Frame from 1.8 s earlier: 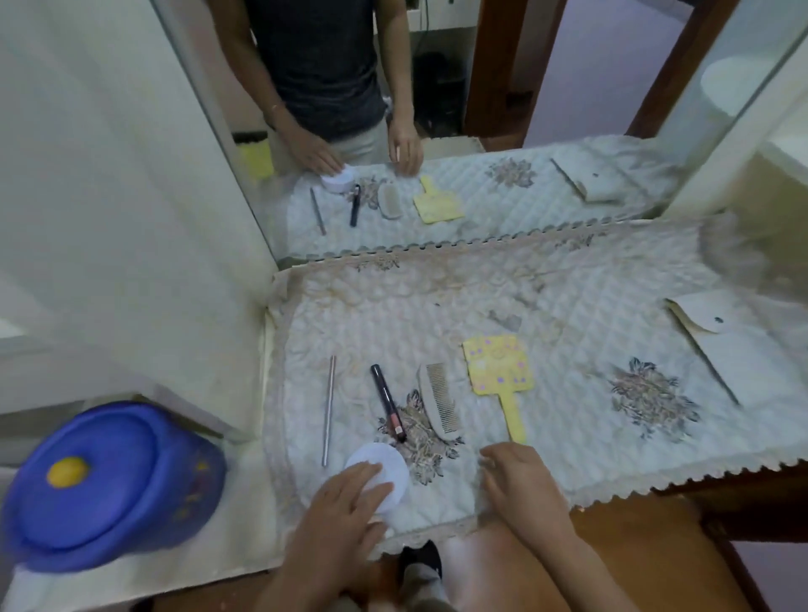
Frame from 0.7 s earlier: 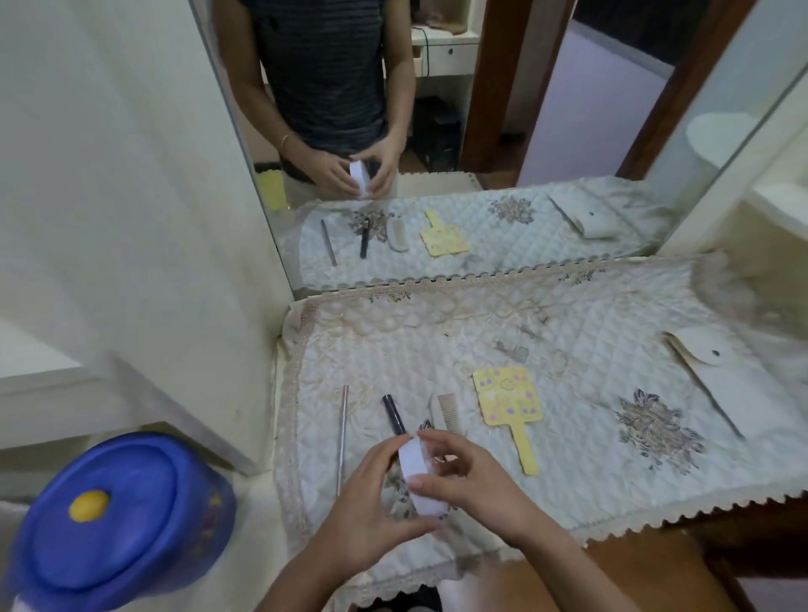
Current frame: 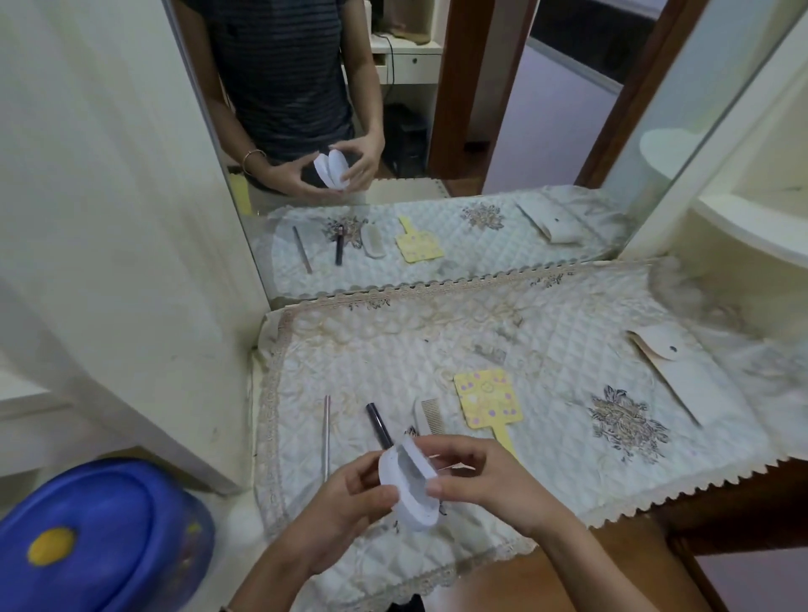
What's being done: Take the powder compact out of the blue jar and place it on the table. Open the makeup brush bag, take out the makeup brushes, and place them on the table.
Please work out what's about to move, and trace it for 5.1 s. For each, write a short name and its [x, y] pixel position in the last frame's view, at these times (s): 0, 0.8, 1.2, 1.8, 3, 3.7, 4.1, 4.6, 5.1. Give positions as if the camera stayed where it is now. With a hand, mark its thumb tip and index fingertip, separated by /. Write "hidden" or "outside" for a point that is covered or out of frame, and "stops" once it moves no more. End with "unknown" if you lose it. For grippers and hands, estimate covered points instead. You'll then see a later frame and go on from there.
white round powder compact: [410, 483] [539, 434] [587, 397] [560, 400] stops
cream makeup brush pouch: [684, 372] [684, 372] [684, 372] [684, 372] [684, 372] [709, 380] [688, 380] [682, 395] [687, 414]
bunch of silver makeup brushes: hidden hidden hidden hidden hidden hidden [717, 324] [751, 344] [784, 359]
left hand: [412, 512]/[416, 462] [538, 483]/[526, 418] [612, 437]/[554, 399] [575, 464]/[533, 423] [684, 396]/[654, 371] [688, 330]/[653, 339] [611, 306]/[620, 328] [632, 320]/[652, 331] [640, 336]/[661, 354]
right hand: [421, 492]/[408, 444] [554, 366]/[544, 398] [582, 344]/[575, 360] [563, 355]/[551, 357] [723, 378]/[712, 365] [696, 352]/[682, 337] [695, 370]/[679, 339] [723, 359]/[702, 337] [712, 380]/[704, 367]

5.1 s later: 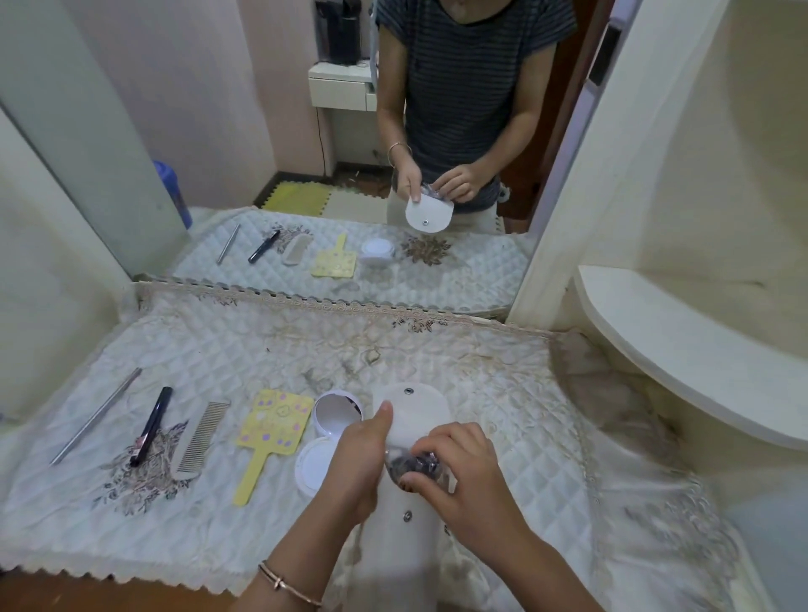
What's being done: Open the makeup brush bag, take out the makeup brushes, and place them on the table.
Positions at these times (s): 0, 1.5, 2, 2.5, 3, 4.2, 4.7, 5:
cream makeup brush pouch: [404, 511] [390, 543] [375, 522] [408, 502] [405, 520] [413, 522] [417, 532] [416, 481]
bunch of silver makeup brushes: [417, 468] [473, 425] [466, 471] stops
left hand: [389, 400]/[413, 430] [389, 425]/[399, 460] [355, 418]/[379, 424] [397, 418]/[424, 435] [416, 467]/[428, 471] [417, 469]/[426, 469] [426, 483]/[416, 466] [416, 525]/[389, 470]
right hand: [399, 473]/[407, 456] [475, 394]/[474, 397] [469, 452]/[483, 441] [433, 376]/[429, 373] [422, 459]/[414, 447] [419, 483]/[414, 466] [415, 495]/[416, 481] [415, 456]/[427, 446]

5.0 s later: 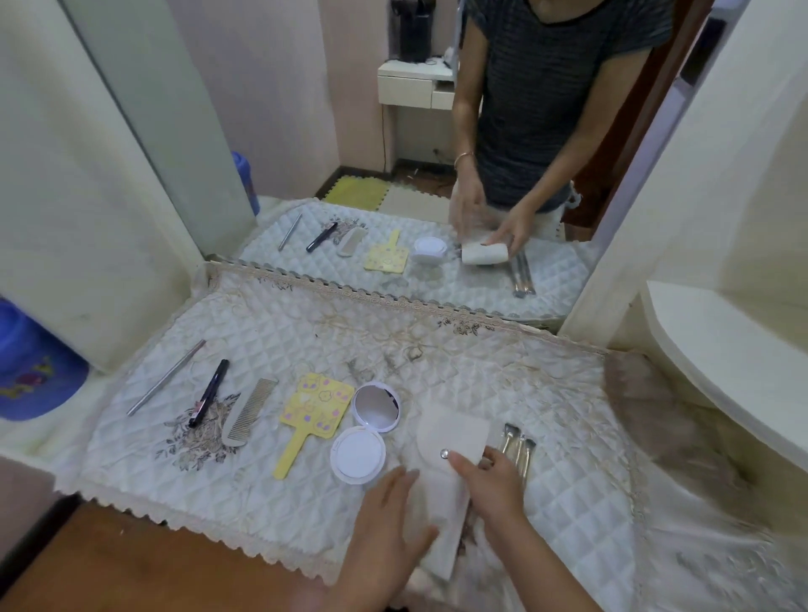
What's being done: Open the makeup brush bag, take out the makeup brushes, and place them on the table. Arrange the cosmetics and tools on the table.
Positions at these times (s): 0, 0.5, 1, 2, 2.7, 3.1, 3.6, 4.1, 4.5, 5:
cream makeup brush pouch: [446, 483] [435, 469] [431, 460] stops
bunch of silver makeup brushes: [516, 464] [516, 464] [504, 473] [384, 438] stops
black cosmetic pen: [210, 392] [210, 392] [210, 392] [207, 383] [167, 413] [199, 393] [201, 406] stops
short black pen cap: hidden hidden hidden hidden [269, 352] [232, 397] [234, 408] stops
thin silver-pink cosmetic pencil: [167, 377] [167, 377] [167, 377] [167, 377] [167, 377] [167, 377] [167, 371] [165, 375] [131, 383] [128, 386]
left hand: [442, 528]/[420, 468] [448, 606]/[427, 503] [441, 578]/[442, 513] [214, 394]/[207, 389] [165, 424]/[161, 418] [200, 396]/[198, 396] [177, 379]/[191, 373] [159, 372]/[164, 375] [146, 394]/[126, 388] [135, 400]/[116, 397]
right hand: [448, 459]/[461, 450] [455, 501]/[453, 476] [493, 501]/[493, 506] [223, 431]/[226, 431] [263, 336]/[263, 335] [226, 374]/[225, 374] [226, 378]/[238, 373] [199, 346]/[204, 343] [178, 352]/[177, 351] [176, 350]/[171, 350]

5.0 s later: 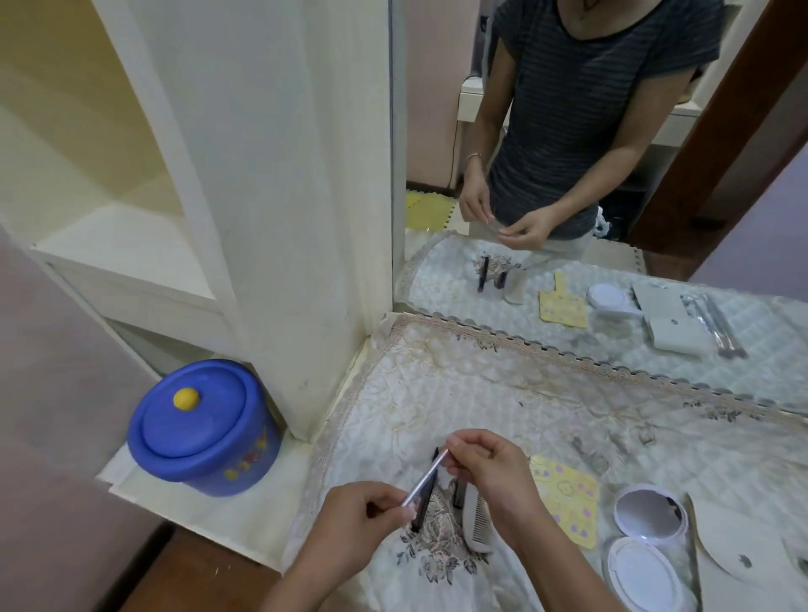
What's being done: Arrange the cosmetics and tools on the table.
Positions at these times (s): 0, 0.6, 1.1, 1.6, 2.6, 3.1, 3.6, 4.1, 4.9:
white round powder compact: [646, 554] [646, 554] [646, 554] [646, 554] [646, 554] [646, 554] [646, 554] [608, 547] [598, 539]
cream makeup brush pouch: [746, 568] [746, 568] [746, 568] [746, 568] [746, 568] [746, 568] [746, 568] [746, 568] [745, 608]
black cosmetic pen: [425, 493] [425, 493] [425, 493] [436, 492] [442, 489] stops
thin silver-pink cosmetic pencil: [414, 493] [379, 482] [398, 479] [416, 489] [426, 499] [428, 489] stops
silver pencil cap: hidden [414, 470] [410, 481] [425, 483] [433, 488] [433, 488] [433, 488] [433, 488] hidden
yellow patterned hand mirror: [564, 505] [564, 505] [564, 505] [564, 505] [558, 504] [531, 517] [520, 525] stops
left hand: [417, 510]/[419, 515] [386, 481]/[382, 483] [400, 476]/[400, 469] [420, 488]/[420, 478] [433, 495]/[438, 470] [479, 504]/[478, 506] [494, 525]/[487, 515] [538, 552]/[517, 521] [603, 568]/[602, 521]
right hand: [444, 442]/[442, 444] [412, 451]/[414, 459] [430, 475]/[434, 465] [442, 504]/[438, 497] [515, 515]/[536, 495] [518, 541]/[520, 530] [571, 553]/[586, 539] [594, 597]/[623, 538] outside/[763, 593]

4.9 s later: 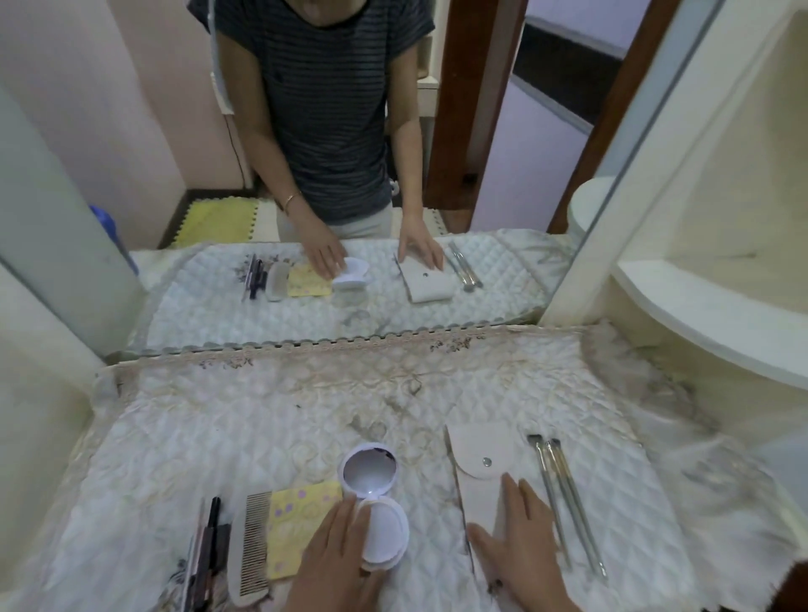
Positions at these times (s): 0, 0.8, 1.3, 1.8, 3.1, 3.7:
cream makeup brush pouch: [492, 500] [441, 525] [440, 516] stops
bunch of silver makeup brushes: [564, 502] [564, 502] [556, 487] [525, 495] [499, 511] [502, 515]
left hand: [376, 537]/[371, 492] [443, 576]/[431, 523] [482, 570]/[464, 537] [473, 556]/[467, 538] [488, 534]/[486, 511] [488, 533]/[477, 507]
right hand: [472, 528]/[506, 478] [494, 518]/[516, 500] [545, 496]/[557, 483] [510, 503]/[520, 503] [518, 512]/[494, 502] [517, 513]/[494, 497]

